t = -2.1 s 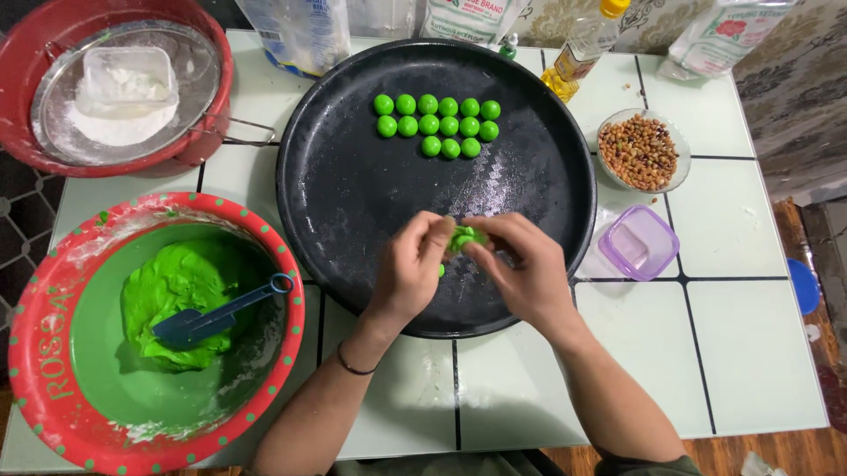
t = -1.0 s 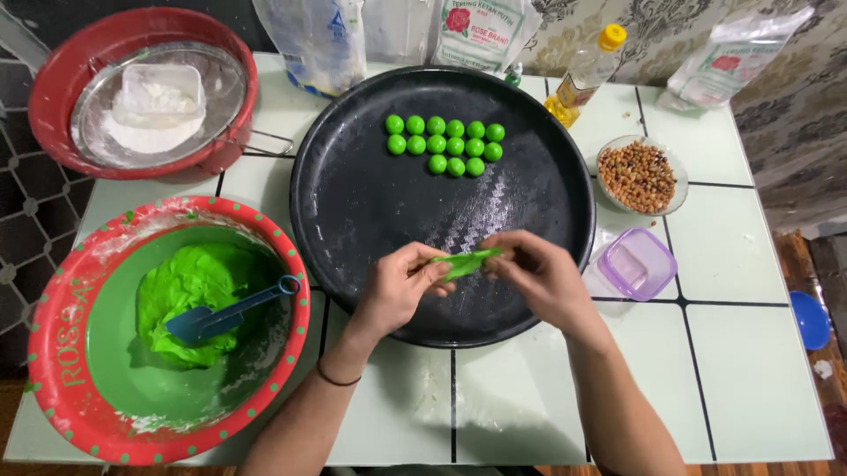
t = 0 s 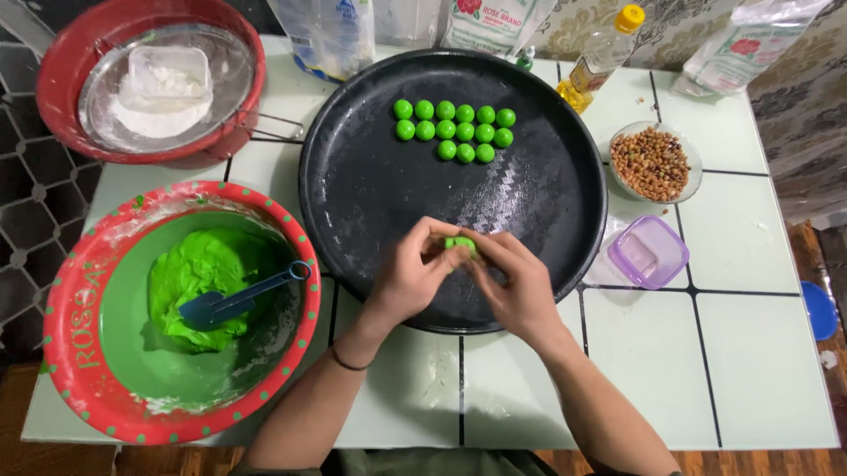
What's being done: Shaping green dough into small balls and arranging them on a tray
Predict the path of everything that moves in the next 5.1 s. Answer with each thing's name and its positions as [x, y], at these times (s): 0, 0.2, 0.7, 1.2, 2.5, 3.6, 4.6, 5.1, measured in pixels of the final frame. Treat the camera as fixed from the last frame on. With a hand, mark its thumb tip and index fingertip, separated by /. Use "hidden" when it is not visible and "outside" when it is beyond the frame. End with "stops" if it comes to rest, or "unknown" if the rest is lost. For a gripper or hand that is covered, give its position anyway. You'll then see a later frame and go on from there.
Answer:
green dough piece: [459, 245] [461, 247] [497, 249] [491, 243] [473, 223] [472, 241] [467, 240] [458, 232]
left hand: [469, 255]/[462, 231] [465, 246]/[461, 234] [477, 261]/[481, 245] [483, 259]/[495, 230] [447, 206]/[477, 203] [465, 252]/[471, 209] [477, 253]/[474, 228] [452, 237]/[457, 227]
right hand: [471, 263]/[469, 231] [463, 264]/[466, 228] [514, 229]/[513, 218] [645, 257]/[653, 248] [476, 283]/[465, 234] [483, 241]/[477, 218] [479, 241]/[477, 231] [482, 232]/[478, 225]

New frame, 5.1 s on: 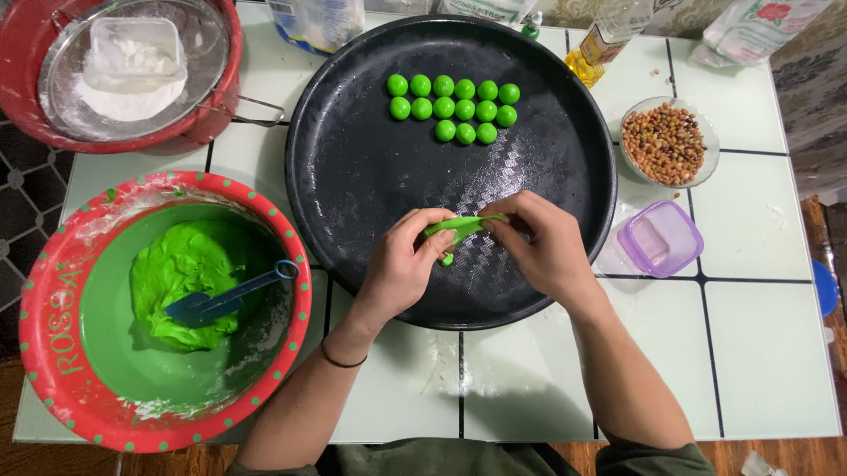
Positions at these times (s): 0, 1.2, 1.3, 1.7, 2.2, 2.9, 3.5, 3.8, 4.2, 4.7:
green dough piece: [458, 227] [431, 231] [430, 221] [457, 225] [483, 209] [494, 170] [493, 171] [479, 175] [471, 173] [505, 182]
left hand: [452, 233]/[457, 221] [445, 233]/[435, 222] [448, 225]/[434, 223] [470, 240]/[454, 205] [476, 212]/[474, 195] [492, 192]/[473, 149] [486, 186]/[482, 167] [480, 180]/[480, 167] [476, 177]/[482, 161] [489, 195]/[494, 181]
right hand: [484, 227]/[480, 220] [456, 252]/[454, 235] [451, 253]/[449, 217] [475, 236]/[474, 225] [499, 217]/[495, 190] [493, 182]/[498, 147] [500, 181]/[504, 154] [492, 185]/[500, 164] [485, 182]/[488, 169] [534, 159]/[533, 143]

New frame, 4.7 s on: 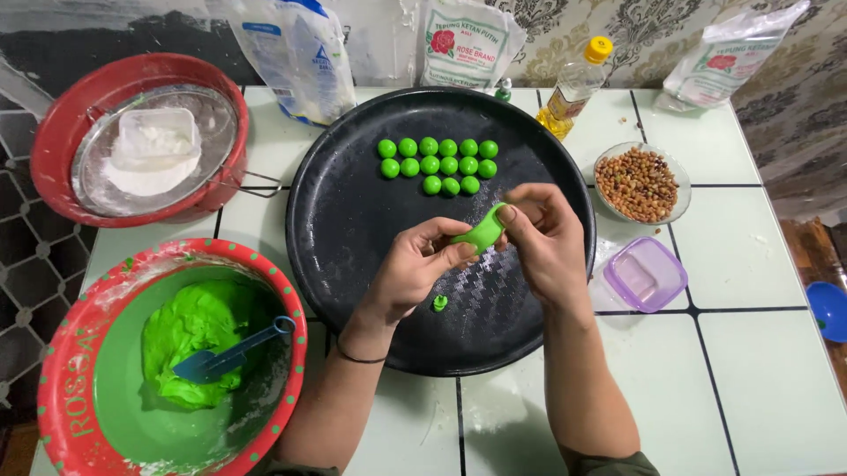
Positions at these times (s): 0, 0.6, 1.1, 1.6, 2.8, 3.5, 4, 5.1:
green dough piece: [483, 231] [474, 231] [463, 233] [474, 238] [466, 224] [464, 223] [461, 218] [462, 234]
left hand: [470, 244]/[474, 231] [473, 244]/[464, 230] [465, 235]/[464, 223] [463, 239]/[466, 235] [462, 236]/[453, 217] [446, 231]/[445, 221] [457, 233]/[443, 222] [468, 250]/[459, 217]
right hand: [507, 209]/[506, 195] [489, 231]/[478, 233] [471, 243]/[465, 215] [488, 229]/[481, 214] [485, 227]/[486, 208] [475, 233]/[482, 215] [482, 226]/[479, 213] [483, 228]/[476, 219]

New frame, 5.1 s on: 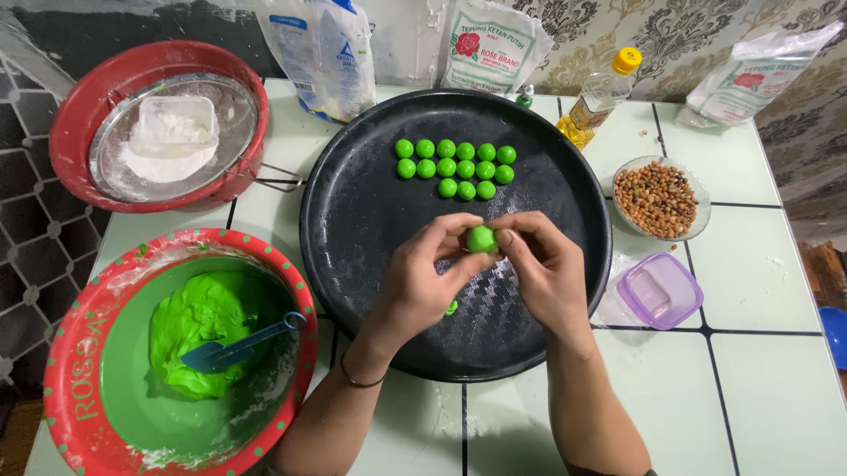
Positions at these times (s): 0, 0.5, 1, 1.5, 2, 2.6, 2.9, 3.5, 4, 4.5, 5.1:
green dough piece: [480, 239] [482, 236] [487, 234] [483, 240] [485, 238] [477, 234] [487, 245] [463, 227] [469, 241] [475, 240] [481, 238]
left hand: [486, 256]/[480, 221] [472, 235]/[478, 211] [479, 242]/[488, 211] [481, 241]/[484, 222] [477, 238]/[479, 229] [486, 246]/[475, 230] [485, 248]/[482, 236] [472, 231]/[465, 206] [470, 236]/[468, 227] [476, 240]/[474, 235] [467, 234]/[479, 215]
right hand: [503, 234]/[496, 224] [492, 241]/[491, 226] [502, 239]/[502, 226] [497, 241]/[493, 226] [493, 244]/[487, 226] [492, 236]/[483, 231] [511, 230]/[497, 251] [487, 241]/[484, 221] [487, 244]/[476, 221] [486, 251]/[482, 225] [505, 236]/[499, 221]

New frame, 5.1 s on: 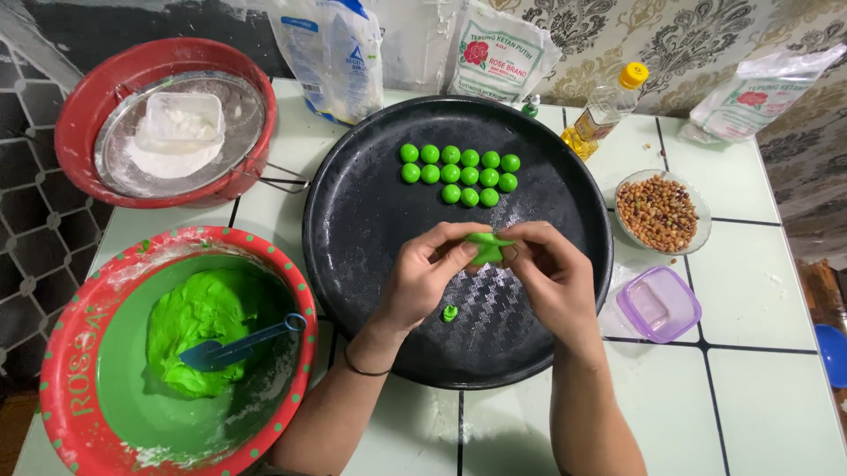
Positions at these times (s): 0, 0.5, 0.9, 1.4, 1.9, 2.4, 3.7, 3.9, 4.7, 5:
green dough piece: [486, 247] [486, 249] [479, 256] [509, 261] [510, 264] [511, 252] [486, 257] [481, 255] [486, 244] [477, 249]
left hand: [472, 244]/[484, 225] [481, 253]/[479, 220] [485, 256]/[482, 247] [495, 276]/[499, 271] [499, 288]/[502, 259] [497, 269]/[498, 231] [480, 253]/[480, 237] [477, 258]/[478, 237] [480, 257]/[474, 213] [483, 255]/[479, 236]
right hand: [509, 246]/[504, 231] [495, 264]/[495, 237] [488, 270]/[491, 241] [538, 252]/[532, 238] [540, 243]/[542, 229] [541, 233]/[531, 218] [495, 258]/[497, 243] [495, 261]/[496, 248] [491, 258]/[496, 232] [488, 264]/[488, 237]

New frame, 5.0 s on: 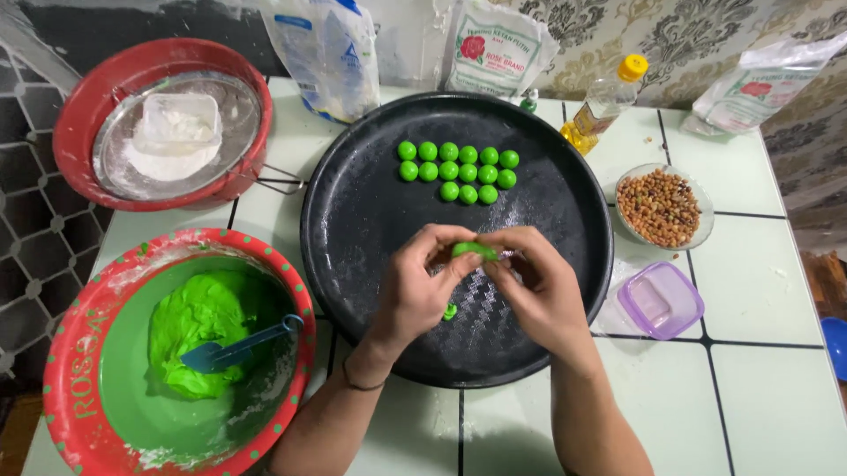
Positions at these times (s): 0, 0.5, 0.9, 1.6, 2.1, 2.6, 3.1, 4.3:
green dough piece: [472, 250] [490, 263] [499, 271] [487, 262] [486, 257] [485, 254] [480, 262] [485, 256]
left hand: [478, 256]/[474, 237] [492, 265]/[489, 258] [498, 290]/[500, 273] [485, 265]/[486, 244] [476, 258]/[483, 241] [477, 263]/[480, 239] [477, 260]/[479, 252] [482, 267]/[491, 248]
right hand: [484, 265]/[483, 237] [502, 265]/[505, 253] [520, 253]/[518, 239] [498, 263]/[497, 242] [503, 264]/[507, 230] [493, 267]/[492, 239] [494, 271]/[491, 244] [507, 254]/[498, 230]

